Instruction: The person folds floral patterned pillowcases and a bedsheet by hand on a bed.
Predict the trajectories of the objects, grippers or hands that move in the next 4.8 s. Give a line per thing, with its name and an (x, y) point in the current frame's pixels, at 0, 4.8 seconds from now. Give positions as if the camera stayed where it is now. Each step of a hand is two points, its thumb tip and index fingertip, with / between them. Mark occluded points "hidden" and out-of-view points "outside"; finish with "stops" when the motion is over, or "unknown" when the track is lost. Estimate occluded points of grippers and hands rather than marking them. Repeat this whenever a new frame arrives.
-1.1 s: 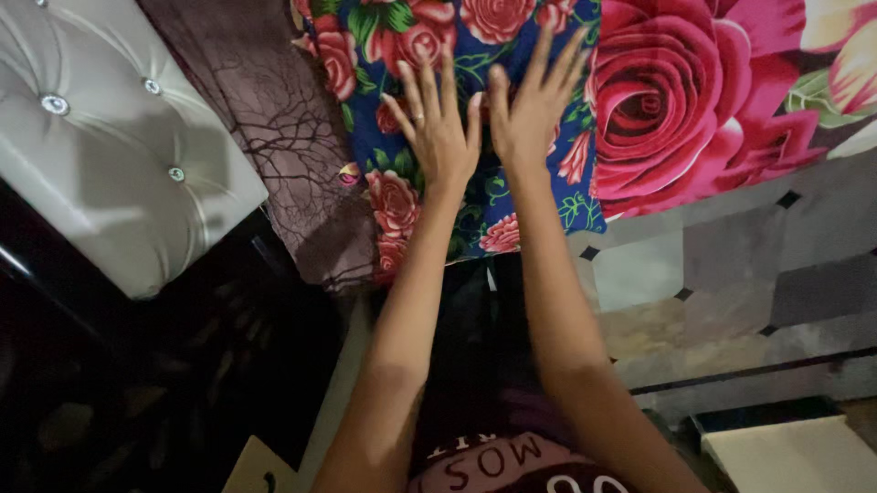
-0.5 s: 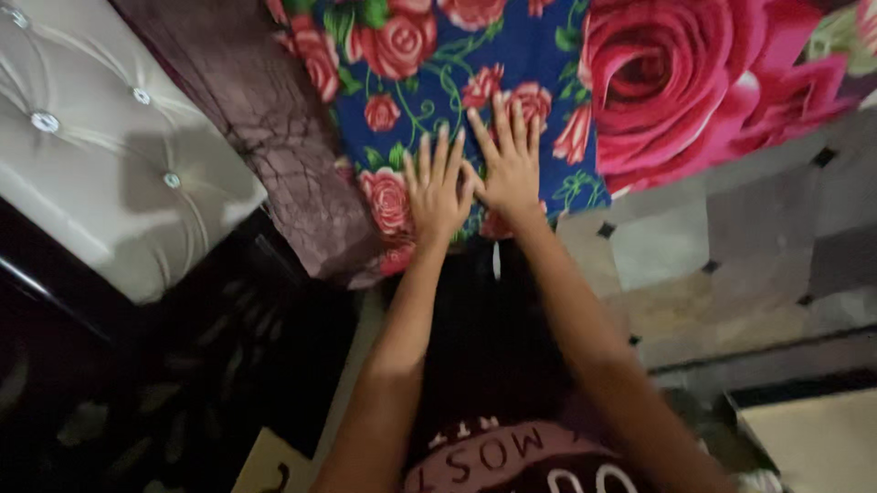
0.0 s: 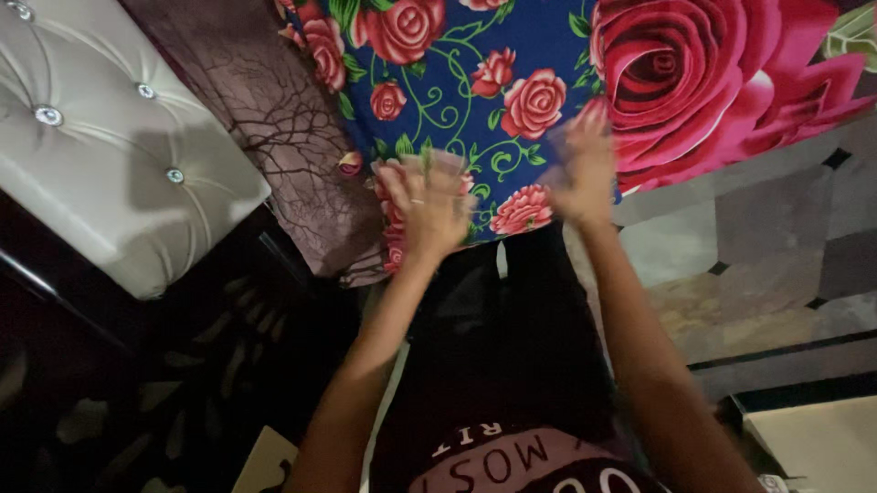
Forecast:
blue pillow with red rose pattern: (452, 68) (449, 51)
left hand: (466, 191)/(448, 152) (300, 23)/(329, 44)
right hand: (543, 175)/(567, 125) outside

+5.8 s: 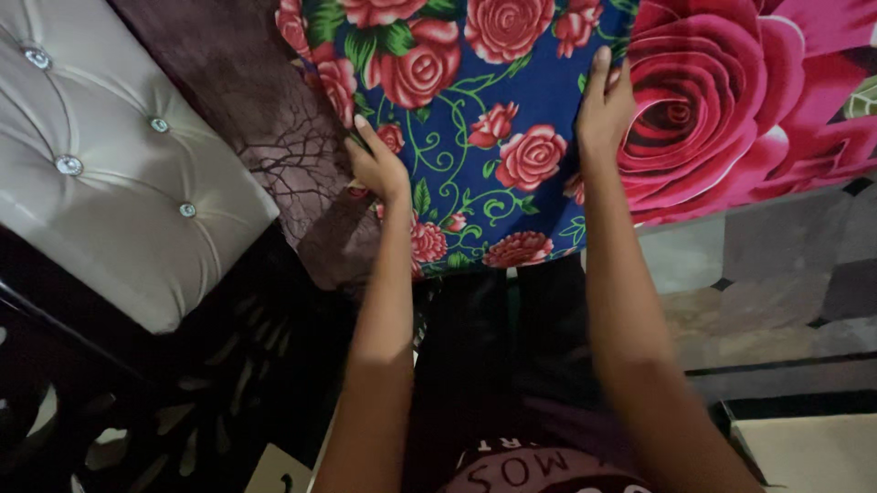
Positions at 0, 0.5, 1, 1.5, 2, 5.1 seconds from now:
left hand: (357, 122)/(356, 128) (341, 145)/(348, 140) (360, 164)/(366, 168) (382, 199)/(386, 197) (396, 223)/(398, 208) unknown
right hand: (606, 52)/(595, 71) (627, 83)/(612, 103) (601, 125)/(610, 124) (600, 172)/(601, 159) (609, 213)/(608, 219) (490, 128)/(531, 64)

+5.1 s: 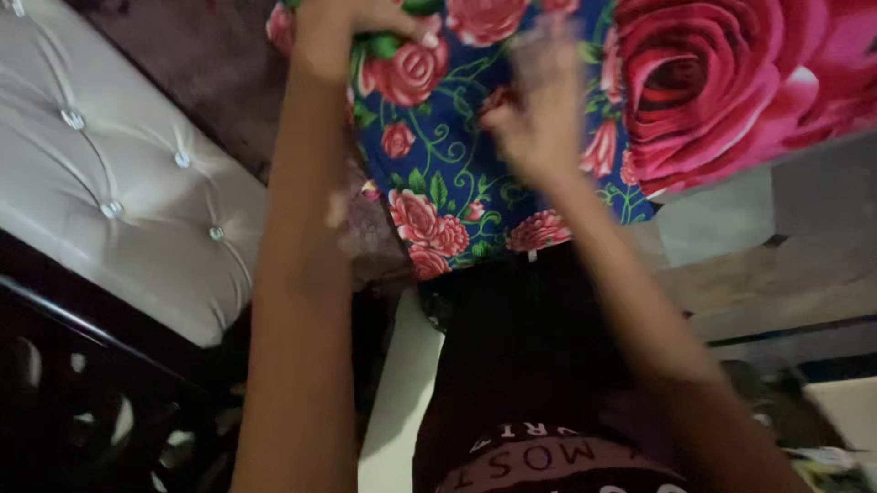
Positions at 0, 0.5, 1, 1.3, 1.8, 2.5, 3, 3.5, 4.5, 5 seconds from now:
blue pillow with red rose pattern: hidden (532, 192) (627, 278) (568, 225) (601, 284) (517, 141) (770, 285) (545, 342) (468, 216) (459, 210)
right hand: (489, 111)/(522, 42) (645, 149)/(674, 115) (712, 308)/(808, 214) (595, 326)/(652, 255) (704, 276)/(760, 109) (622, 87)/(651, 69) outside (597, 420)/(629, 344) (542, 290)/(529, 246) (542, 253)/(535, 235)

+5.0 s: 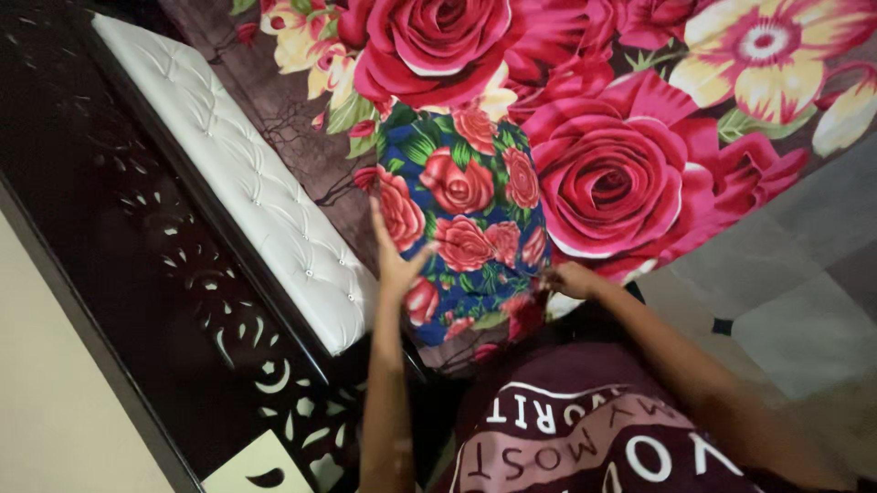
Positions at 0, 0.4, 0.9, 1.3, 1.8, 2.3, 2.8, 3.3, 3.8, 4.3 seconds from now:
blue pillow with red rose pattern: (459, 219) (465, 221) (467, 211) (464, 210) (462, 217) (457, 220) (463, 216) (477, 214) (481, 243) (489, 247)
left hand: (435, 243)/(367, 200) (456, 246)/(388, 198) (454, 235)/(426, 196) (443, 237)/(415, 199) (426, 245)/(399, 210) (428, 240)/(400, 206) (434, 236)/(402, 201) (440, 217)/(398, 191) (445, 114)/(415, 93) (478, 105)/(481, 91)
right hand: (539, 277)/(536, 271) (471, 117)/(473, 98) (468, 206)/(473, 175) (482, 216)/(490, 184) (504, 169)/(501, 153) (506, 143)/(524, 144) (557, 220)/(566, 200) (553, 233)/(547, 226) (545, 298)/(532, 273) (549, 368)/(550, 295)

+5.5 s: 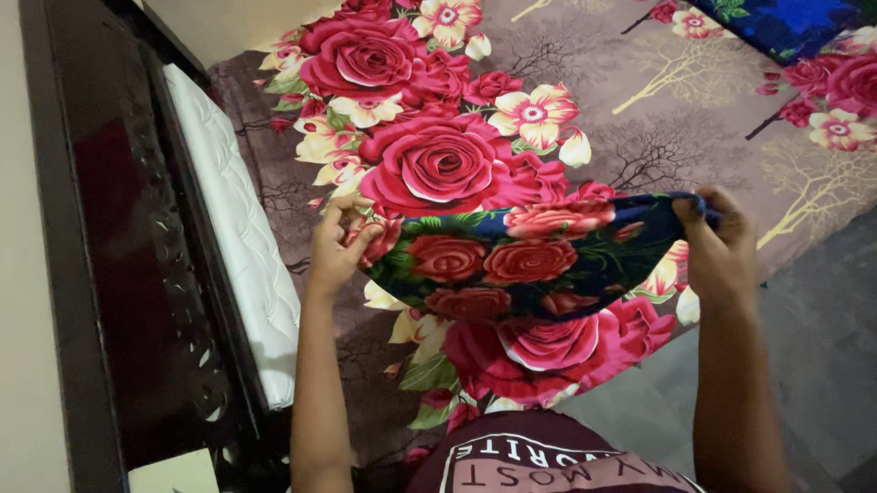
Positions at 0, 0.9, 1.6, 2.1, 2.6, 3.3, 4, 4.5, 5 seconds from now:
blue pillow with red rose pattern: (514, 260) (555, 267) (538, 256) (499, 270) (504, 257) (504, 279) (504, 290) (491, 288) (498, 296)
left hand: (376, 231)/(364, 206) (454, 264)/(445, 258) (423, 213)/(407, 208) (425, 192)/(412, 196) (437, 238)/(425, 207) (382, 268)/(388, 267) (386, 255)/(373, 250) (381, 254)/(369, 247) (384, 245)/(374, 239)
right hand: (680, 205)/(681, 210) (691, 205)/(693, 213) (692, 208)/(696, 205) (573, 268)/(570, 265) (606, 242)/(606, 238) (643, 254)/(643, 245) (630, 267)/(619, 260) (549, 319)/(525, 257) (583, 335)/(575, 297)

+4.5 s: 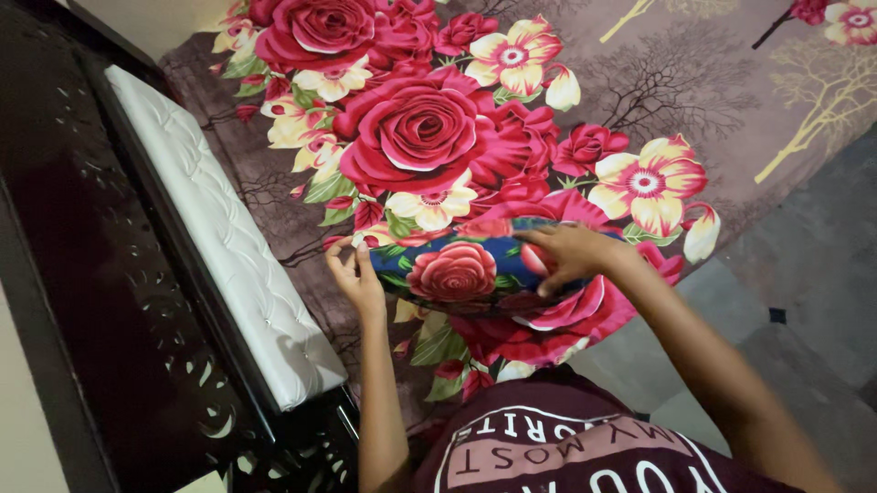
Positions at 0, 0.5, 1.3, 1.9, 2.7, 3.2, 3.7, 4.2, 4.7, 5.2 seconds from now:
blue pillow with red rose pattern: (480, 267) (491, 271) (477, 267) (532, 244) (699, 226) outside outside outside outside outside
left hand: (360, 247)/(347, 240) (365, 234)/(354, 228) (358, 219)/(352, 215) (398, 287)/(398, 282) (498, 246)/(487, 235) (623, 229)/(611, 217) (680, 144)/(668, 137) (757, 58)/(754, 47) (873, 14)/outside outside
right hand: (543, 293)/(512, 230) (584, 298)/(573, 260) (544, 289)/(550, 255) (565, 243)/(579, 240) (775, 246)/(725, 259) outside outside outside outside outside

